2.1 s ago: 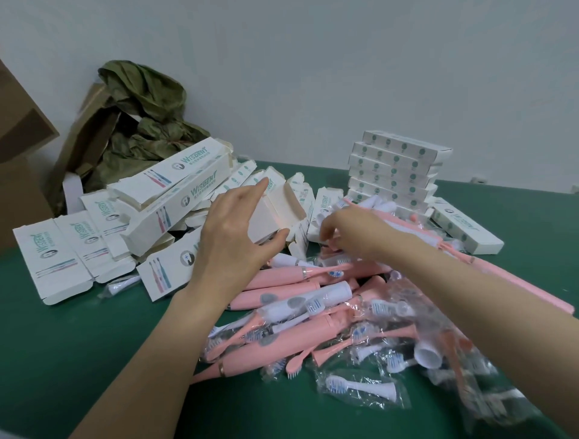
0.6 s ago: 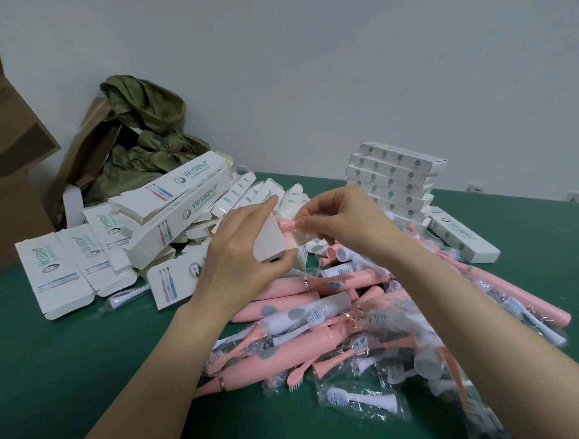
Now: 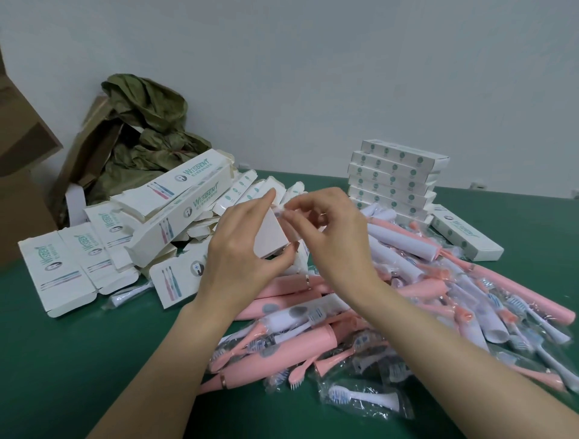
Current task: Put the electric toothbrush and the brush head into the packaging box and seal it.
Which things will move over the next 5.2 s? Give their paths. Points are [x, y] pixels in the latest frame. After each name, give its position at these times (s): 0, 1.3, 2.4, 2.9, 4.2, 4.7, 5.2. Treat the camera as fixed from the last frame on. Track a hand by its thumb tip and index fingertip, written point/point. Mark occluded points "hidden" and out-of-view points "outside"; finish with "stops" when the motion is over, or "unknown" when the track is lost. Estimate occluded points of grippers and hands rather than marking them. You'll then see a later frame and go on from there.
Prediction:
white toothbrush box: [267, 235] [273, 235] [298, 229] [493, 217] [469, 219] [481, 216] [481, 216]
white toothbrush box: [270, 186] [270, 186] [270, 186] [270, 186] [270, 186] [267, 199] [342, 197]
left hand: [286, 233]/[268, 191] [283, 257]/[277, 204] [309, 250]/[302, 201] [296, 245]/[298, 230] [287, 257]/[294, 265] [299, 231]/[277, 226] [296, 254]/[302, 214]
right hand: [286, 209]/[282, 205] [317, 218]/[308, 235] [310, 247]/[305, 189] [506, 257]/[526, 248] [469, 232]/[513, 230] [400, 227]/[393, 218] [334, 185]/[316, 200]

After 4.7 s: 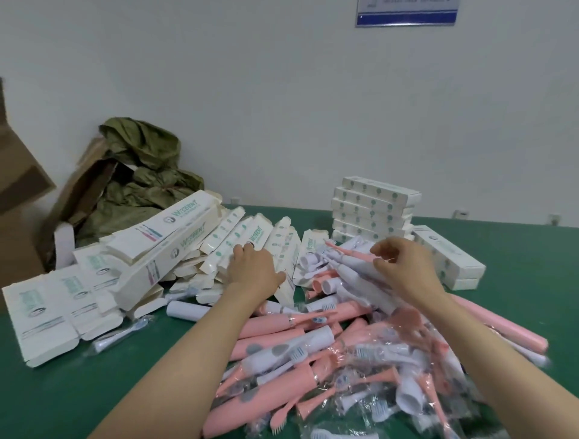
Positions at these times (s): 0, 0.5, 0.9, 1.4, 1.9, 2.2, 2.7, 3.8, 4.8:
white toothbrush box: [249, 239] [308, 242] [261, 237] [299, 212] [309, 216] [304, 222] [299, 217] [250, 194] [283, 226]
left hand: [283, 267]/[262, 261] [277, 291]/[280, 253] [276, 265]/[233, 205] [305, 225]/[297, 167] [328, 237]/[318, 182] [322, 241]/[315, 193] [318, 221]/[309, 198] [289, 224]/[240, 169] [306, 235]/[313, 227]
right hand: [378, 259]/[371, 251] [311, 224]/[295, 237] [293, 226]/[272, 230] [331, 191]/[303, 197] [345, 178]/[317, 159] [333, 193]/[311, 168] [329, 196]/[304, 176] [337, 195]/[326, 201] [318, 214]/[303, 218]

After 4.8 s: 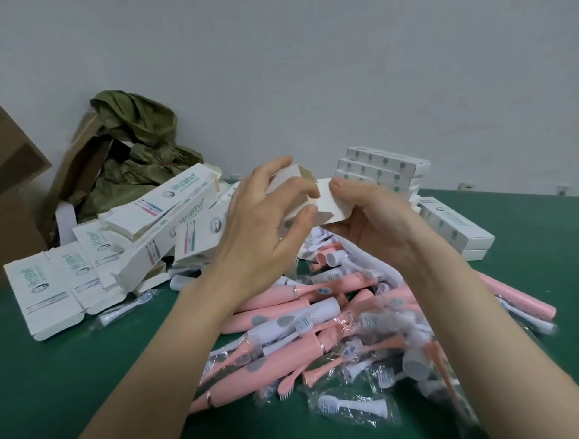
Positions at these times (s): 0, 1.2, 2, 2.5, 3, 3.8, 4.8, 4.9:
white toothbrush box: [289, 192] [236, 210] [231, 223] [193, 275] [243, 231] [237, 232] [250, 243] [251, 243]
pink electric toothbrush: [267, 367] [242, 382] [322, 248] [339, 177] [260, 211] hidden hidden hidden
wrapped pink brush head: hidden hidden [323, 334] [323, 334] [323, 334] [325, 305] [266, 227] [263, 226]
left hand: [313, 204]/[320, 195] [256, 219]/[247, 181] [252, 233]/[242, 194] [262, 238]/[244, 201] [274, 238]/[236, 186] [263, 240]/[222, 188] [275, 252]/[249, 196] [276, 253]/[249, 197]
right hand: [325, 183]/[308, 188] [263, 393]/[258, 356] [326, 246]/[342, 239] [379, 169]/[396, 162] [283, 193]/[283, 166] [319, 313]/[321, 305] [280, 219]/[266, 219] [260, 218]/[254, 217]

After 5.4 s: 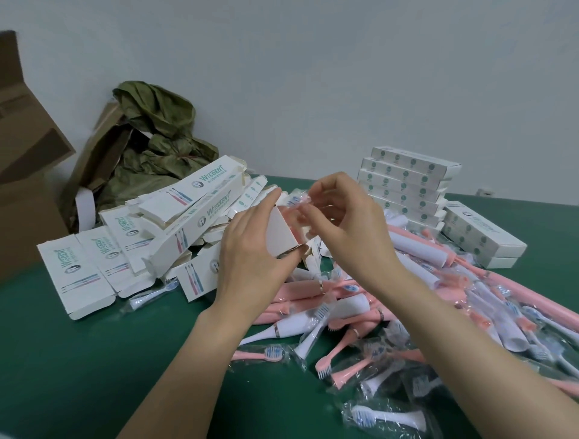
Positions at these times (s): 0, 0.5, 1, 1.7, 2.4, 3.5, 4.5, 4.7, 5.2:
white toothbrush box: [279, 234] [270, 226] [275, 230] [274, 232] [271, 230] [263, 226] [275, 229] [272, 230] [271, 233]
wrapped pink brush head: hidden hidden [347, 207] [304, 205] [287, 203] hidden hidden hidden hidden
left hand: [303, 243]/[275, 186] [297, 235]/[263, 180] [299, 243]/[267, 185] [296, 241]/[268, 182] [293, 237]/[262, 180] [284, 217]/[275, 198] [302, 234]/[280, 203] [292, 231]/[278, 202] [284, 251]/[258, 211]
right hand: [304, 205]/[310, 198] [344, 217]/[327, 218] [343, 215]/[344, 221] [290, 212]/[287, 220] [297, 198]/[293, 194] [289, 213]/[271, 188] [300, 218]/[291, 186] [292, 225]/[297, 188] [314, 217]/[316, 170]

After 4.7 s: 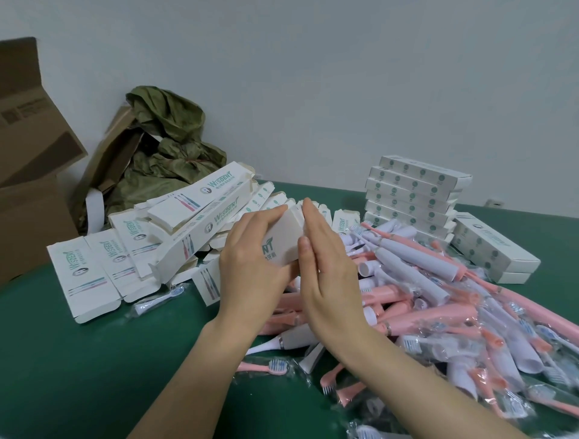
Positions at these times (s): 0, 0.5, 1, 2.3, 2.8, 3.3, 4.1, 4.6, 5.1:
white toothbrush box: [280, 241] [277, 244] [465, 153] [498, 225] [505, 229] stops
white toothbrush box: hidden hidden [310, 222] [310, 222] [314, 219] [327, 223] [346, 145] [338, 176] [330, 177]
left hand: [300, 241]/[286, 211] [290, 260]/[266, 219] [309, 248]/[309, 223] [309, 262]/[310, 261] [334, 257]/[308, 244] [296, 228]/[295, 218] [367, 176]/[349, 113] [365, 200]/[338, 166] [343, 187]/[333, 168]
right hand: [300, 236]/[305, 198] [323, 227]/[325, 180] [470, 216]/[513, 191] [506, 232]/[559, 220] [384, 249]/[383, 232] [359, 223]/[343, 169] [382, 143]/[352, 130] [351, 176]/[338, 146] [344, 186]/[337, 155]

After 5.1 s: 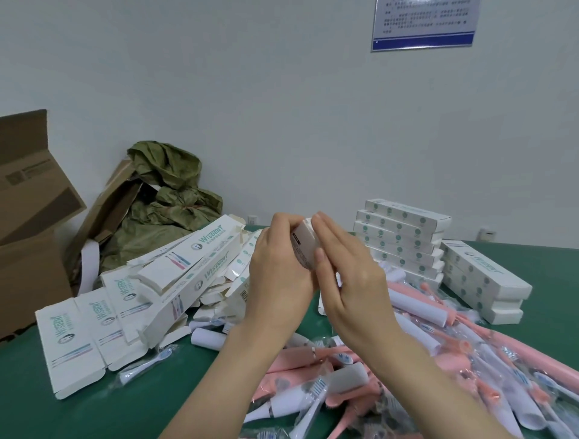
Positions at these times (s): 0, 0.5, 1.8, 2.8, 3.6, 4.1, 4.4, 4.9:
white toothbrush box: [304, 243] [281, 260] [325, 265] [306, 272] [299, 271] [293, 279] [271, 269] [264, 274]
white electric toothbrush: [397, 320] [397, 320] [397, 320] [391, 317] [352, 238] [301, 283] hidden hidden
wrapped white brush head: [310, 407] [310, 407] [310, 407] [310, 407] [310, 407] [310, 407] [310, 407] [289, 390]
left hand: [320, 247]/[309, 228] [279, 256]/[227, 225] [329, 250]/[333, 256] [318, 280]/[308, 249] [322, 278]/[310, 239] [308, 284]/[299, 245] [288, 278]/[272, 240] [282, 283]/[266, 244]
right hand: [319, 248]/[312, 216] [348, 244]/[342, 261] [336, 252]/[337, 239] [403, 330]/[423, 331] [371, 222]/[373, 215] [313, 279]/[304, 277] [280, 378]/[281, 362] [302, 380]/[282, 356]

